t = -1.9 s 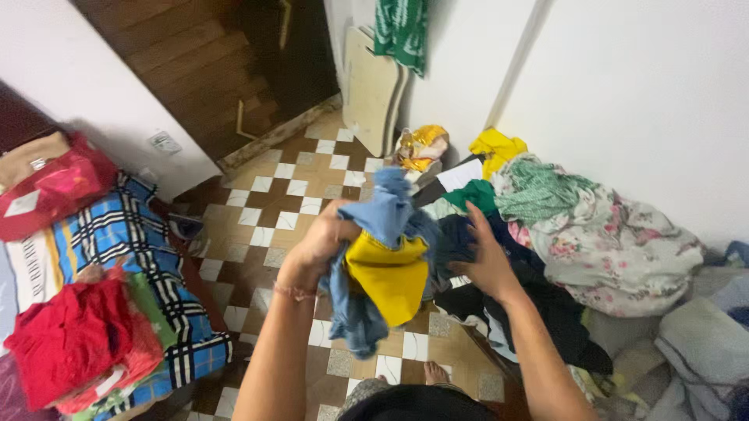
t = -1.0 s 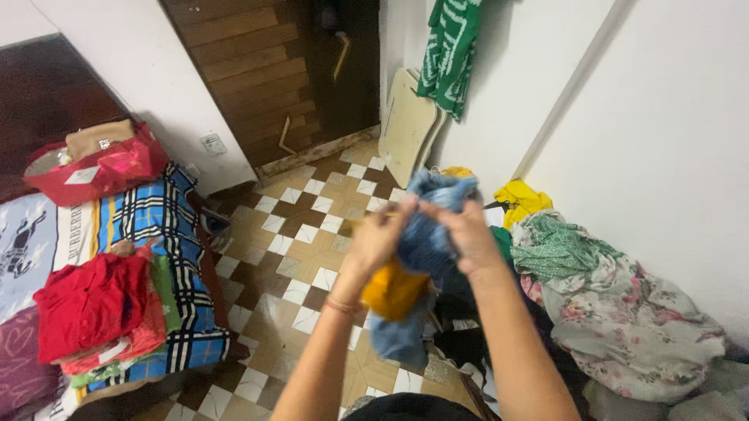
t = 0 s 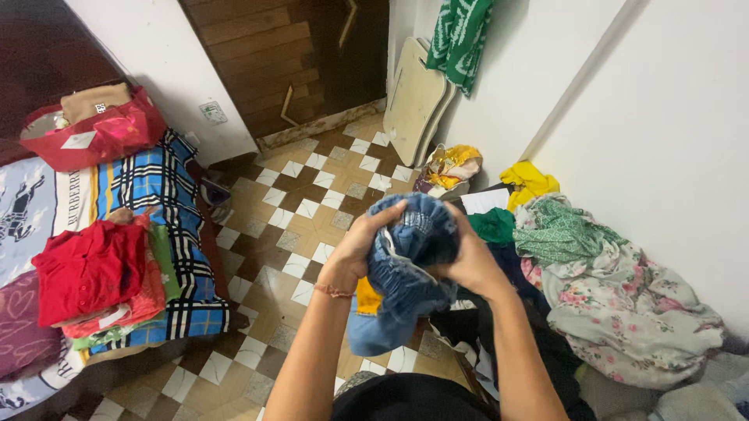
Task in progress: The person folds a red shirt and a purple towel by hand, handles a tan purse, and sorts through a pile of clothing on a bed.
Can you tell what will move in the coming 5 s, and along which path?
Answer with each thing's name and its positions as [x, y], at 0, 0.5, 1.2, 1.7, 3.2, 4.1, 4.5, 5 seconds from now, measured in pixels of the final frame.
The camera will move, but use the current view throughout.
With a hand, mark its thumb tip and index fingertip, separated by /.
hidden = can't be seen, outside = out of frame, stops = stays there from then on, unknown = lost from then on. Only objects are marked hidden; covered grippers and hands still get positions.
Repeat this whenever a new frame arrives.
blue denim pants with yellow lining: [406, 267] [414, 260] [420, 247] [392, 276] [416, 241] [446, 238] [419, 251] [430, 269]
left hand: [401, 207]/[411, 209] [375, 227]/[362, 192] [378, 183]/[404, 198] [435, 248]/[421, 218] [400, 242]/[412, 205] [377, 208]/[397, 211] [442, 213]/[445, 214] [378, 205]/[391, 171]
right hand: [424, 267]/[443, 210] [473, 211]/[461, 211] [460, 240]/[472, 231] [437, 232]/[436, 210] [451, 217]/[451, 211] [531, 202]/[519, 205] [449, 244]/[452, 227] [437, 242]/[440, 247]

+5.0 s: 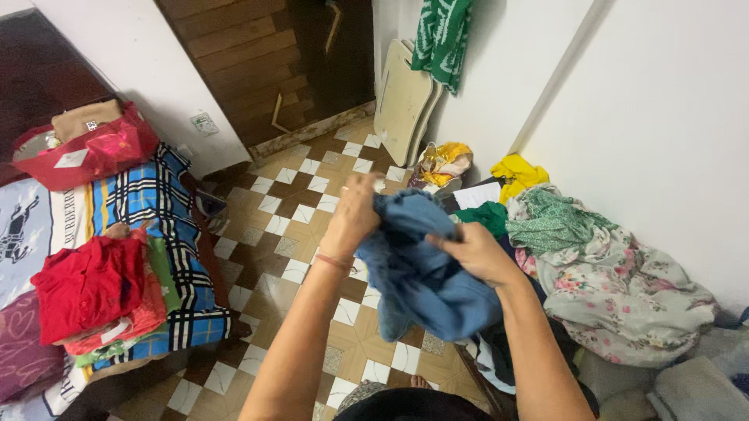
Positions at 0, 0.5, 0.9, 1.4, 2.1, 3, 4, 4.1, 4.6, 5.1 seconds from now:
blue denim pants with yellow lining: [424, 267] [422, 244] [421, 259] [420, 269] [436, 286] [424, 276] [427, 281] [424, 280] [424, 267] [429, 270]
left hand: [369, 206]/[381, 171] [404, 238]/[376, 219] [390, 227]/[400, 221] [426, 248]/[400, 216] [406, 270]/[414, 256] [420, 258]/[396, 213] [400, 219]/[420, 226] [406, 223]/[425, 227] [399, 267]/[391, 223] [433, 238]/[413, 233]
right hand: [429, 239]/[433, 244] [472, 211]/[449, 206] [461, 254]/[476, 217] [453, 234]/[451, 231] [472, 230]/[477, 229] [470, 222]/[460, 219] [436, 253]/[449, 249] [439, 262]/[454, 250] [459, 232]/[452, 223] [450, 214]/[445, 220]

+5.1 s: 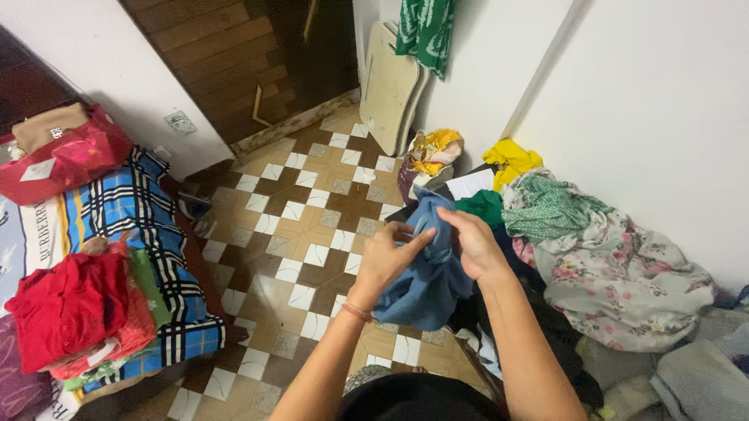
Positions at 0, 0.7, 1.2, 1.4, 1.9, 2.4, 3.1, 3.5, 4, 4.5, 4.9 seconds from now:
blue denim pants with yellow lining: [426, 269] [413, 268] [402, 276] [396, 287] [412, 275] [424, 261] [431, 262] [420, 259] [408, 269] [417, 259] [417, 259]
left hand: [429, 236]/[408, 232] [393, 252]/[390, 253] [403, 216]/[392, 232] [422, 211]/[416, 224] [411, 195]/[403, 205] [403, 184]/[395, 199] [415, 253]/[411, 233] [411, 188]/[409, 200] [415, 184]/[411, 194] [421, 185]/[411, 195] [415, 184]/[400, 196]
right hand: [444, 210]/[439, 216] [434, 246]/[438, 218] [435, 238]/[454, 216] [423, 250]/[423, 240] [430, 238]/[429, 242] [464, 182]/[460, 196] [449, 186]/[444, 198] [425, 215]/[444, 180] [425, 217]/[421, 210] [423, 227]/[425, 231] [446, 194]/[445, 205]

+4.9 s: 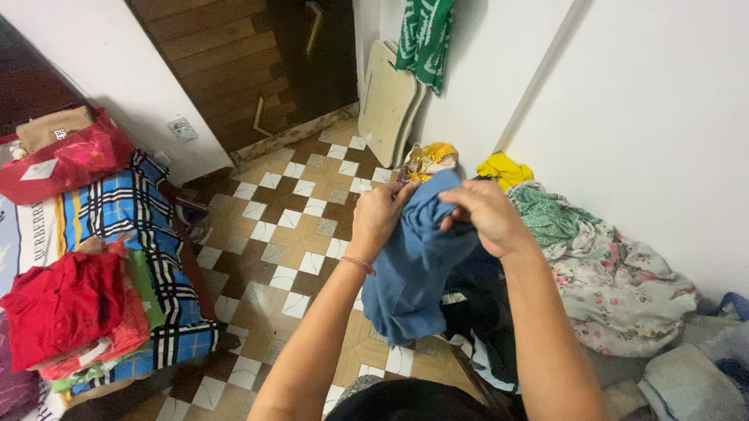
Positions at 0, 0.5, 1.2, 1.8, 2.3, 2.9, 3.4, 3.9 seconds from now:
blue denim pants with yellow lining: [417, 257] [424, 268] [413, 244] [415, 256] [397, 255] [415, 240] [411, 260] [411, 273]
left hand: [416, 184]/[401, 196] [449, 230]/[422, 219] [397, 201]/[402, 175] [414, 206]/[399, 223] [387, 177]/[383, 205] [392, 185]/[386, 210] [411, 195]/[411, 198] [431, 210]/[432, 209]
right hand: [447, 194]/[445, 204] [468, 175]/[467, 186] [462, 188]/[479, 203] [457, 185]/[447, 194] [423, 243]/[430, 244] [455, 209]/[465, 216] [430, 222]/[435, 227] [410, 242]/[403, 230]

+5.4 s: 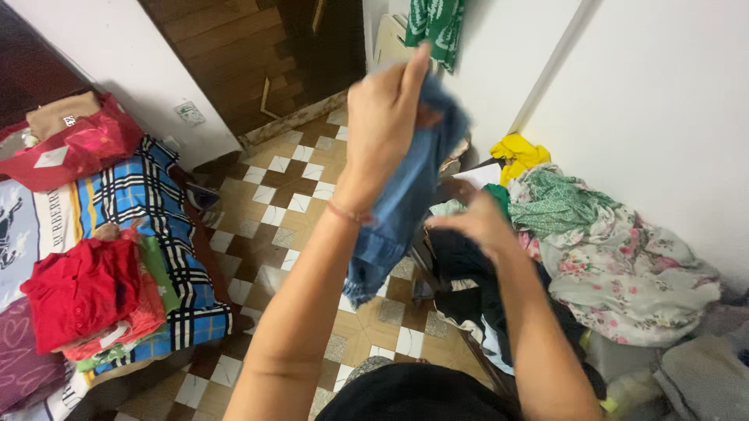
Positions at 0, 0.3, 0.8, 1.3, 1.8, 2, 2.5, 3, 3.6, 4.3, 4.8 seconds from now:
blue denim pants with yellow lining: [407, 193] [442, 117] [408, 211] [430, 187] [404, 215] [417, 230] [431, 225] [430, 234] [423, 241] [437, 239] [427, 260]
left hand: [423, 55]/[427, 90] outside [367, 214]/[340, 224] [376, 212]/[370, 208] [419, 143]/[428, 156] [430, 140]/[433, 154] [411, 226]/[366, 183] [395, 203]/[416, 212] [440, 238]/[433, 221] [407, 234]/[405, 185] [413, 213]/[407, 218]
right hand: [435, 225]/[441, 186] [394, 218]/[396, 212] [447, 115]/[424, 112] [521, 120]/[499, 113] [427, 206]/[455, 150] [441, 187]/[441, 181] [455, 182]/[464, 175] [466, 177]/[481, 168] [453, 234]/[458, 220] [479, 207]/[468, 198] [435, 224]/[443, 207]

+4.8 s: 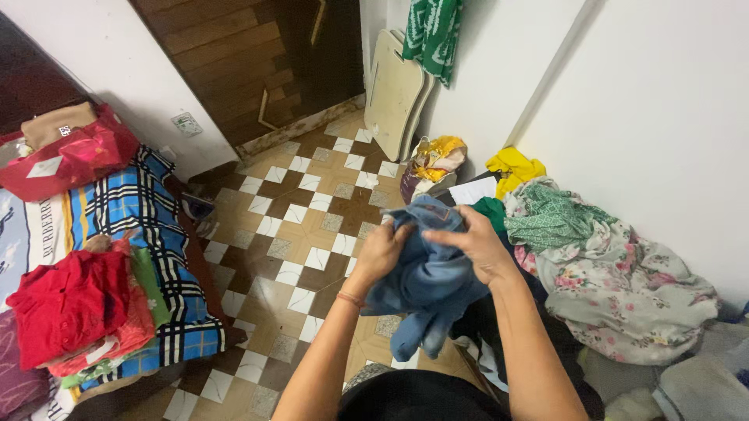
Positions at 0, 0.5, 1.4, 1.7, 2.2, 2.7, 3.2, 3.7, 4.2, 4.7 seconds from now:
blue denim pants with yellow lining: [424, 271] [411, 269] [415, 253] [419, 253] [422, 266] [401, 258] [399, 257] [419, 255] [422, 250] [422, 239]
left hand: [409, 225]/[403, 229] [392, 217]/[413, 226] [381, 253]/[380, 210] [388, 242]/[388, 193] [414, 229]/[408, 233] [380, 202]/[383, 212] [409, 217]/[398, 222] [358, 245]/[359, 250] [379, 227]/[389, 232] [312, 207]/[308, 217]
right hand: [431, 236]/[439, 219] [453, 241]/[478, 204] [441, 255]/[435, 255] [442, 246]/[439, 254] [429, 242]/[436, 248] [415, 276]/[431, 270] [413, 252]/[414, 253] [454, 221]/[444, 222] [462, 221]/[448, 217] [548, 195]/[531, 192]

